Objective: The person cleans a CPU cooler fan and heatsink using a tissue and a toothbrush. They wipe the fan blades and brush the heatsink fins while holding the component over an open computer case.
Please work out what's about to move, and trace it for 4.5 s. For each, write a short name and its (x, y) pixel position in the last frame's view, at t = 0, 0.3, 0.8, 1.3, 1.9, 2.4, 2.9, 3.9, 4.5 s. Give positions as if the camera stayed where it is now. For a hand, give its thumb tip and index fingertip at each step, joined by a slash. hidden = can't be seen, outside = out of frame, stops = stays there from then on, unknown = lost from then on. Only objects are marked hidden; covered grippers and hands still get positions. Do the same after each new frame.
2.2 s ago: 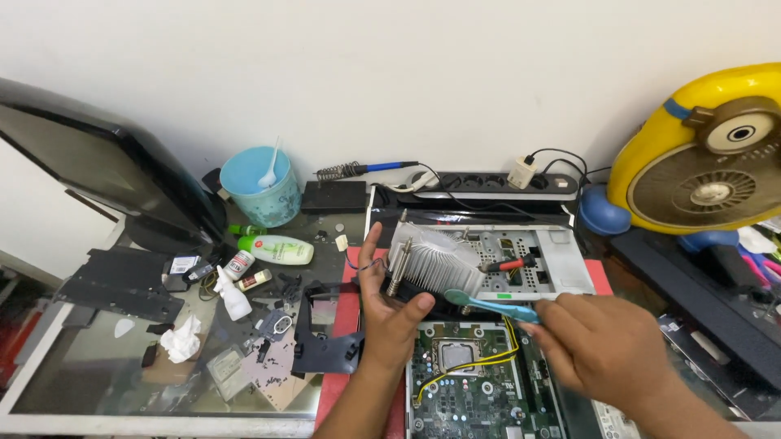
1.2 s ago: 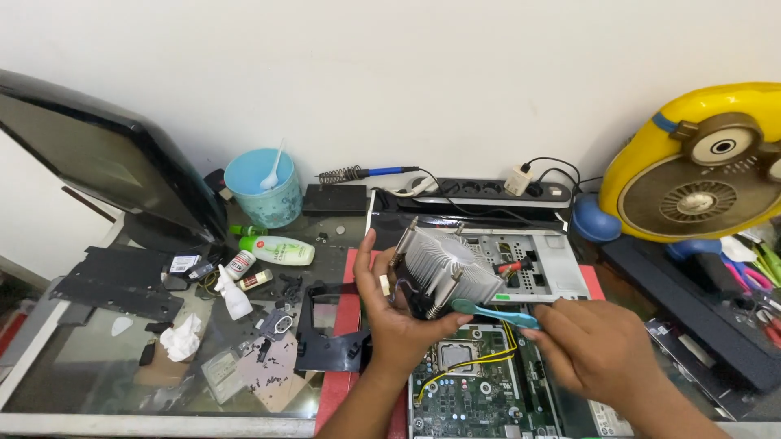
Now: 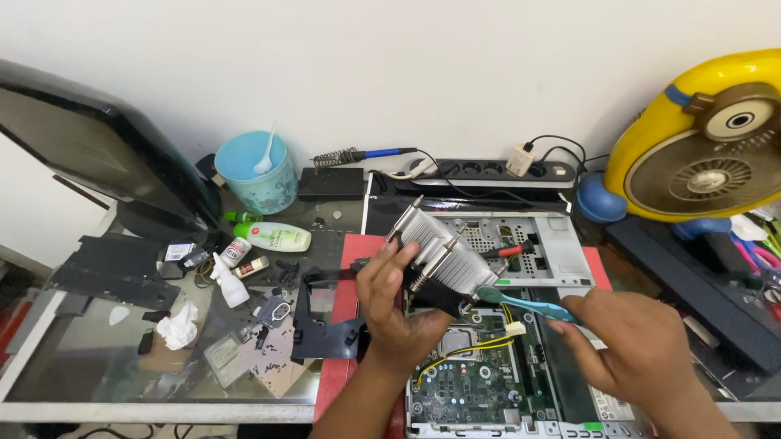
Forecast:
CPU cooler with silver heatsink and black fan: (442, 263) (443, 260) (441, 258) (450, 264) (468, 270) (473, 279) (470, 273) (480, 288) (480, 286)
blue toothbrush: (535, 307) (509, 300) (539, 294) (566, 336) (558, 346) (560, 353) (580, 342) (572, 332) (565, 329)
left hand: (463, 276)/(397, 275) (462, 280)/(408, 280) (455, 278)/(412, 280) (459, 283)/(416, 279) (476, 293)/(437, 286) (474, 302)/(437, 295) (478, 299)/(437, 289) (486, 316)/(449, 303) (485, 323)/(435, 296)
right hand: (557, 324)/(566, 313) (533, 317)/(544, 304) (562, 317)/(570, 306) (579, 357)/(562, 354) (574, 365)/(557, 363) (572, 370)/(561, 365) (588, 360)/(574, 357) (585, 351)/(581, 352) (582, 352)/(580, 349)

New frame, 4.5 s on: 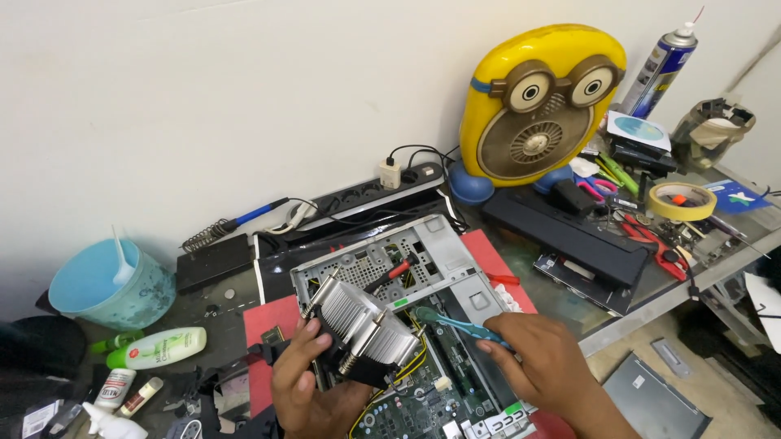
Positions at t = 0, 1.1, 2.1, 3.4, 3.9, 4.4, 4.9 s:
CPU cooler with silver heatsink and black fan: (360, 332) (356, 340) (362, 330) (363, 331) (321, 337) (305, 322) (324, 336)
blue toothbrush: (465, 327) (463, 331) (437, 348) (391, 407) (247, 333) outside outside
left hand: (385, 360)/(304, 372) (378, 356)/(333, 356) (385, 360)/(347, 363) (378, 368)/(335, 381) (329, 434)/(221, 328) (340, 369)/(260, 343) (365, 371)/(288, 304)
right hand: (483, 344)/(484, 339) (481, 348)/(483, 341) (464, 364)/(463, 349) (391, 350)/(413, 349) (327, 311)/(308, 311) (344, 358)/(367, 352) (374, 401)/(394, 381)

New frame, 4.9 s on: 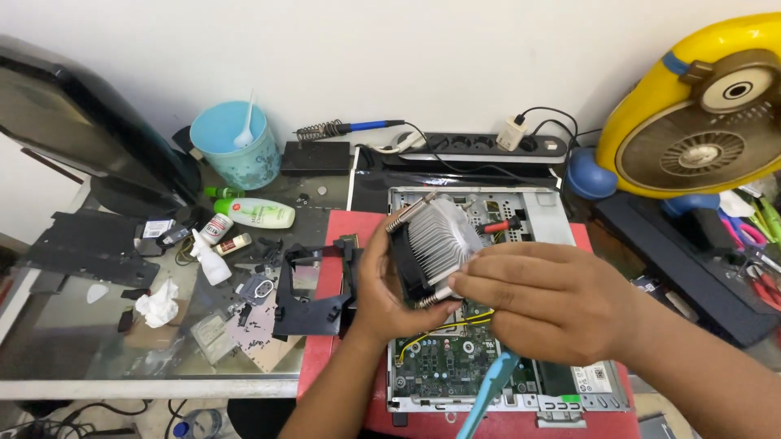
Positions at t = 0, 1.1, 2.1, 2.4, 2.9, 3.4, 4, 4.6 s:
CPU cooler with silver heatsink and black fan: (436, 251) (441, 248) (450, 250) (452, 252) (450, 260) (450, 264) stops
blue toothbrush: (488, 390) (543, 272) (522, 292) (521, 291) (556, 286) (549, 300) (549, 295) (559, 284)
left hand: (452, 300)/(400, 212) (452, 279)/(400, 218) (459, 278)/(414, 226) (462, 283)/(417, 229) (459, 287)/(407, 232) (461, 294)/(406, 240) (459, 280)/(412, 239) (455, 279)/(417, 238)
right hand: (486, 323)/(501, 316) (557, 286)/(588, 307) (532, 307)/(569, 323) (536, 309)/(572, 323) (570, 304)/(594, 321) (565, 317)/(584, 322) (558, 316)/(581, 325) (570, 306)/(590, 313)

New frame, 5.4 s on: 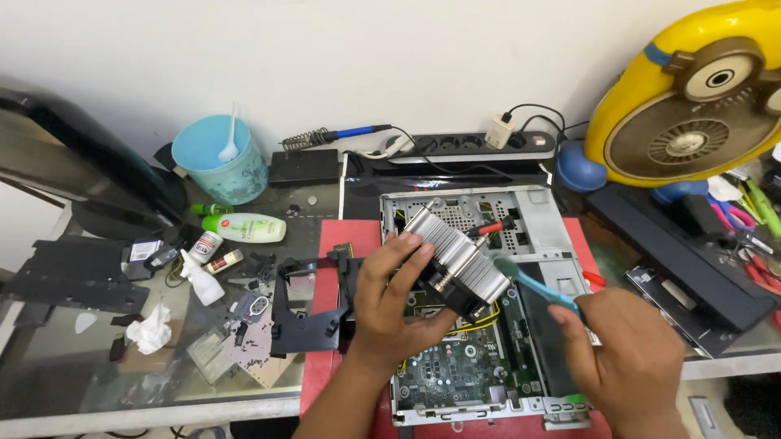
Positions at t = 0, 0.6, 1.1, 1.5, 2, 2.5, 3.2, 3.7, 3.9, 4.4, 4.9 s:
CPU cooler with silver heatsink and black fan: (453, 263) (464, 267) (479, 271) (456, 264) (431, 284) (439, 291) (436, 293) (439, 292) (439, 290) (426, 286) (412, 295)
blue toothbrush: (548, 293) (529, 334) (506, 357) (486, 387) (520, 349) (504, 291) (527, 280) (533, 281) (549, 275) (513, 297) (537, 351)
left hand: (461, 288)/(428, 250) (470, 297)/(430, 251) (475, 300)/(459, 268) (479, 359)/(398, 221) (467, 325)/(364, 232) (470, 328)/(370, 229) (466, 326)/(366, 232) (465, 330)/(363, 235) (469, 326)/(362, 237) (464, 309)/(354, 248) (457, 331)/(336, 285)
right hand: (559, 310)/(576, 318) (510, 332)/(547, 308) (513, 299)/(528, 300) (490, 316)/(503, 311) (560, 374)/(564, 327) (522, 299)/(564, 281) (549, 293)/(597, 265) (561, 298)/(604, 269) (580, 289)/(628, 263) (525, 316)/(596, 305) (567, 368)/(558, 346)

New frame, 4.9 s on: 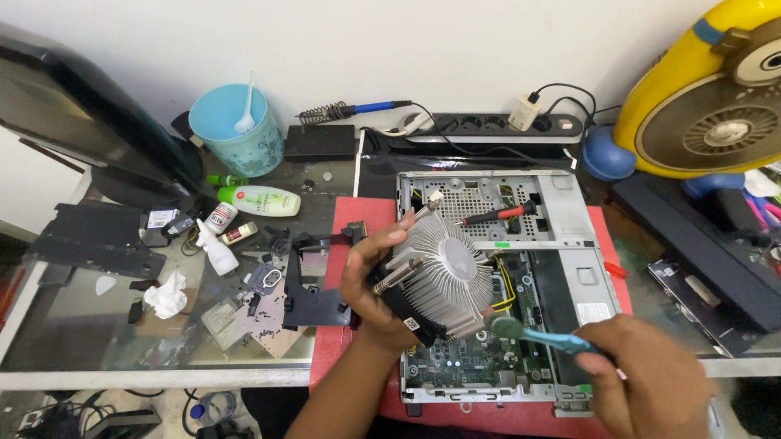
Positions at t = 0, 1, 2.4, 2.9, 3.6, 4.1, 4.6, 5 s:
CPU cooler with silver heatsink and black fan: (433, 276) (423, 268) (450, 223) stops
blue toothbrush: (555, 340) (564, 335) (534, 246) (531, 258) (566, 264) (547, 246) (552, 248) (555, 239)
left hand: (476, 314)/(356, 260) (461, 332)/(352, 228) (390, 199)/(475, 197) (395, 208)/(467, 199) (389, 209)/(466, 200) (402, 214)/(460, 198) (398, 215)/(457, 195) (403, 219)/(457, 196)
right hand: (587, 359)/(578, 336) (593, 352)/(582, 339) (559, 260)/(580, 242) (554, 270)/(581, 264) (590, 283)/(624, 266) (577, 254)/(628, 242) (581, 258)/(639, 250) (582, 241)/(643, 232)

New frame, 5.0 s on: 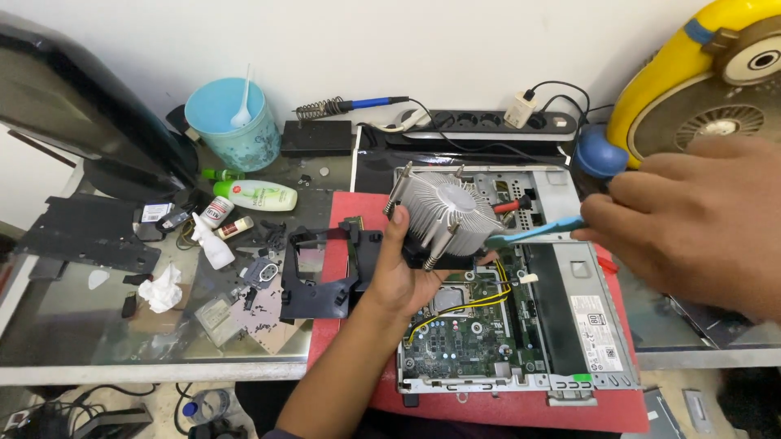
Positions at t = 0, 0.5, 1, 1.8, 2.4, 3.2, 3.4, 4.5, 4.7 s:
CPU cooler with silver heatsink and black fan: (444, 219) (442, 220) (453, 237) (526, 257) (520, 238) (478, 226) (479, 235) (481, 228) (475, 229)
blue toothbrush: (547, 229) (545, 248) (598, 215) (689, 251) (635, 279) (618, 249) (606, 255) (614, 236) (585, 226)
left hand: (398, 210)/(452, 188) (383, 207)/(455, 190) (420, 273)/(438, 172) (499, 311)/(433, 189) (522, 296)/(470, 179) (477, 271)/(398, 198) (470, 275)/(399, 212) (470, 264)/(405, 215) (467, 265)/(402, 216)
right hand: (573, 231)/(631, 222) (572, 259)/(621, 247) (600, 260)/(570, 265) (551, 319)/(626, 258) (539, 296)/(611, 264) (641, 279)/(636, 273) (629, 297)/(638, 250) (642, 276)/(635, 228) (611, 267)/(604, 215)

